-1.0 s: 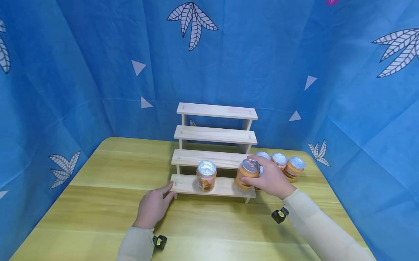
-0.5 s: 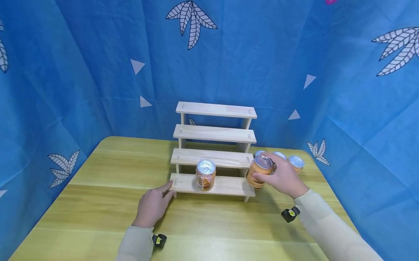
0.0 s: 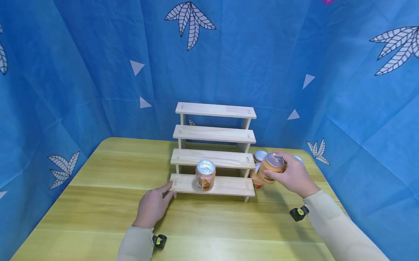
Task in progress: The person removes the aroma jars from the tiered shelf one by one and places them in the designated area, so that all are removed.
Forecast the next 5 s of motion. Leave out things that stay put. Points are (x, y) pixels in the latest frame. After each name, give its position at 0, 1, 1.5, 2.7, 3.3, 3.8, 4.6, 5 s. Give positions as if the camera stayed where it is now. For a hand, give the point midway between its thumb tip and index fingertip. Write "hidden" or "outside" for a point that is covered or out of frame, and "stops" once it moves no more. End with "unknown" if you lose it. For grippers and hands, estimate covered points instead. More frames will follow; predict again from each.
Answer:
orange aroma jar with silver lid: (271, 167) (283, 170) (278, 172) (274, 177) stops
right hand: (267, 161) (280, 164) (275, 167) (270, 161) (236, 164) (216, 168) (204, 170) (206, 170)

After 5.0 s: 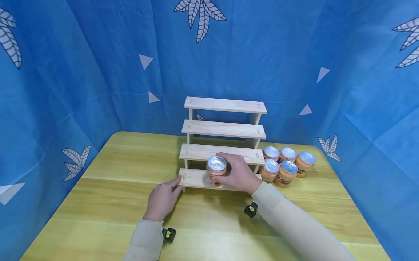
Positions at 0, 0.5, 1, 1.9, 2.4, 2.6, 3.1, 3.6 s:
orange aroma jar with silver lid: (216, 170) (246, 167) (293, 159) (312, 170) (306, 177) stops
right hand: (215, 166) (245, 161) (292, 152) (313, 162) (306, 171) (306, 171) (309, 170) (294, 180)

